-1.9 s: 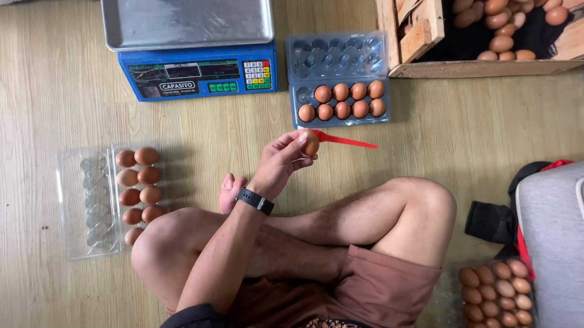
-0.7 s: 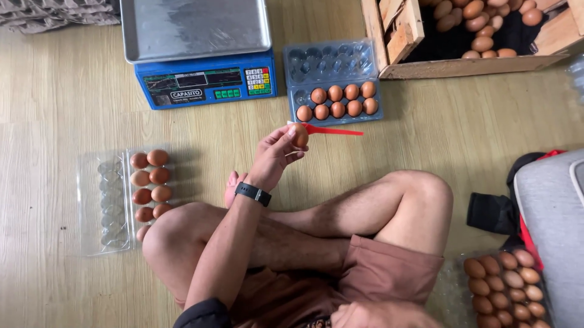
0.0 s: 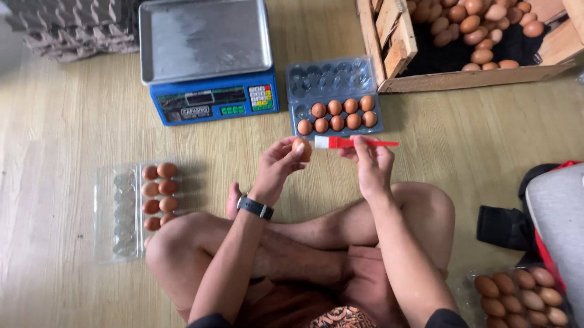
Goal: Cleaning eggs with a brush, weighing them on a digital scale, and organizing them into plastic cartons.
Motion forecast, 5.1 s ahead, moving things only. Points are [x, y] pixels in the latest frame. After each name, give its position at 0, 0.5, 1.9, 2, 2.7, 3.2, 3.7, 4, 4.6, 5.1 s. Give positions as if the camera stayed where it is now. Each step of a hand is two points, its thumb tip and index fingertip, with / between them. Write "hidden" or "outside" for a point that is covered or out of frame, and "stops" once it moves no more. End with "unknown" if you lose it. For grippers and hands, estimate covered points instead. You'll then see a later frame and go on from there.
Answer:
red brush with white bristles: [351, 143] [347, 151] stops
right hand: [354, 141]/[349, 142] [349, 145]/[343, 148] [347, 145]/[344, 147] [344, 147]/[341, 148] [346, 144]/[344, 146] stops

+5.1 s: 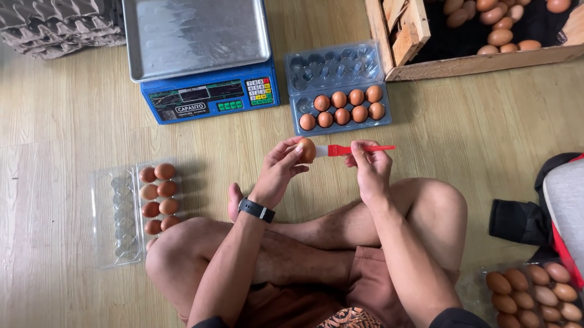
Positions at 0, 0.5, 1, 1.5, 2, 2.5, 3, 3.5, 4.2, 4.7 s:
left hand: [301, 147]/[303, 138] [306, 154]/[304, 140] [311, 156]/[308, 140] [312, 157]/[308, 143] [312, 155]/[313, 146] [300, 147]/[304, 141] [315, 162]/[309, 143] [309, 153]/[315, 148] [305, 152]/[307, 143] [312, 159]/[306, 143]

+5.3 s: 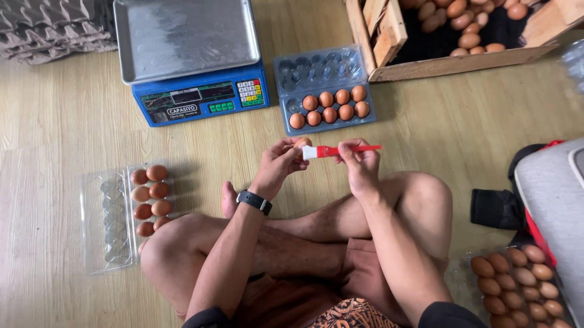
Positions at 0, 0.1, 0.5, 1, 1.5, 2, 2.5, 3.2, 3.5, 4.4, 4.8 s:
red brush with white bristles: [339, 150] [342, 149] [344, 155] [354, 145] [354, 137] [418, 103] [376, 101] stops
brown egg: [302, 147] [301, 149] [300, 153] [295, 135] [294, 104] [291, 100] [291, 100] [291, 100] [291, 100] [292, 90] [292, 90]
left hand: [302, 146]/[302, 141] [300, 147]/[301, 143] [304, 149]/[302, 144] [302, 129]/[287, 125] [302, 109]/[290, 100] [290, 121]/[281, 122] [288, 116]/[278, 114] [277, 115]/[274, 118] [276, 116]/[276, 123] [288, 101]/[289, 104] [290, 100]/[287, 106]
right hand: [340, 143]/[342, 144] [342, 145]/[343, 146] [345, 150]/[346, 151] [355, 137]/[354, 140] [355, 130]/[352, 133] [405, 96]/[392, 105] [369, 104]/[369, 98] [365, 102]/[366, 99] [365, 98]/[365, 98] [366, 92]/[368, 92] [365, 92]/[366, 96]

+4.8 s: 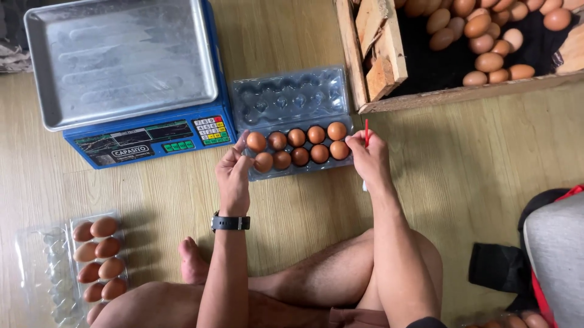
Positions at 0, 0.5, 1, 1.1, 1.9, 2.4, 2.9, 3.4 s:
red brush with white bristles: [367, 146] [370, 149] [367, 153] [368, 154] [374, 165] [343, 211] [69, 250] [31, 237]
brown egg: [256, 141] [257, 141] [258, 139] [259, 139] [260, 148] [150, 220] outside outside
clear plastic carton of eggs: [294, 125] [296, 123] [297, 123] [298, 121] [301, 129] [224, 184] outside outside
left hand: [251, 159]/[246, 168] [252, 159]/[249, 168] [252, 158]/[251, 163] [252, 157]/[252, 161] [248, 165]/[251, 173] [121, 267]/[129, 280] outside outside
right hand: [349, 137]/[351, 140] [357, 132]/[360, 137] [357, 131]/[360, 137] [359, 130]/[361, 136] [376, 135]/[378, 138] [343, 170]/[343, 176] [4, 223]/[14, 230] outside

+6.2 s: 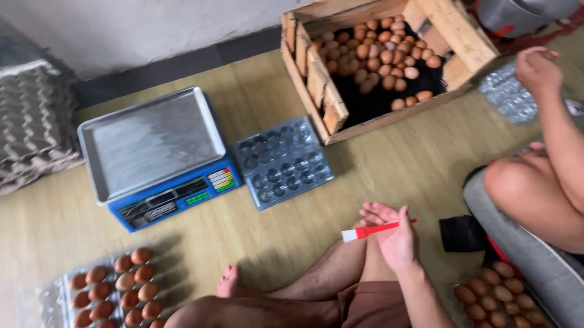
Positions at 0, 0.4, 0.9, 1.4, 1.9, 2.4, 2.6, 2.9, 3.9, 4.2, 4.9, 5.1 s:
red brush with white bristles: [377, 229] [364, 224] [313, 219] [314, 220] [314, 218] [313, 218] [265, 204] [213, 200] [224, 195] [228, 194] stops
light brown egg: hidden hidden hidden hidden hidden [254, 92] [204, 124] [191, 130] [144, 154] stops
right hand: [406, 207]/[375, 203] [381, 246]/[365, 207] [347, 184]/[347, 164] [358, 79]/[366, 62] [350, 75]/[360, 62] [250, 100]/[252, 77] [201, 133]/[195, 113] [189, 149]/[179, 131] [340, 61]/[339, 61] [348, 89]/[351, 80] [321, 108]/[325, 106] [322, 108]/[332, 101]

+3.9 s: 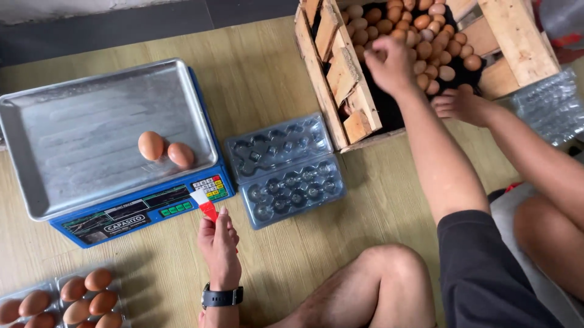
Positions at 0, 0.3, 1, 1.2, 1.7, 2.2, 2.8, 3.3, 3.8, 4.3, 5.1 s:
red brush with white bristles: [214, 217] [219, 215] [222, 213] [225, 212] [224, 214] [228, 216] [230, 216] [239, 216] [242, 218] [256, 219] [264, 216]
brown egg: hidden hidden hidden hidden hidden [382, 24] [149, 121] [155, 130] [158, 145] stops
left hand: [222, 210]/[224, 222] [228, 209]/[230, 220] [231, 207]/[230, 222] [234, 207]/[232, 223] [233, 209]/[232, 222] [236, 210]/[239, 220] [239, 212]/[242, 220] [246, 211]/[248, 221] [250, 218]/[251, 227] [263, 218]/[262, 228] [270, 216]/[269, 224]
right hand: [377, 49]/[376, 49] [374, 83]/[381, 73] [344, 108]/[348, 105] [345, 108]/[355, 98] [365, 105]/[367, 104] [373, 29]/[378, 25] [148, 141]/[141, 112] [153, 146]/[146, 119] [361, 100]/[363, 104] [360, 112]/[362, 109] [397, 70]/[414, 56]

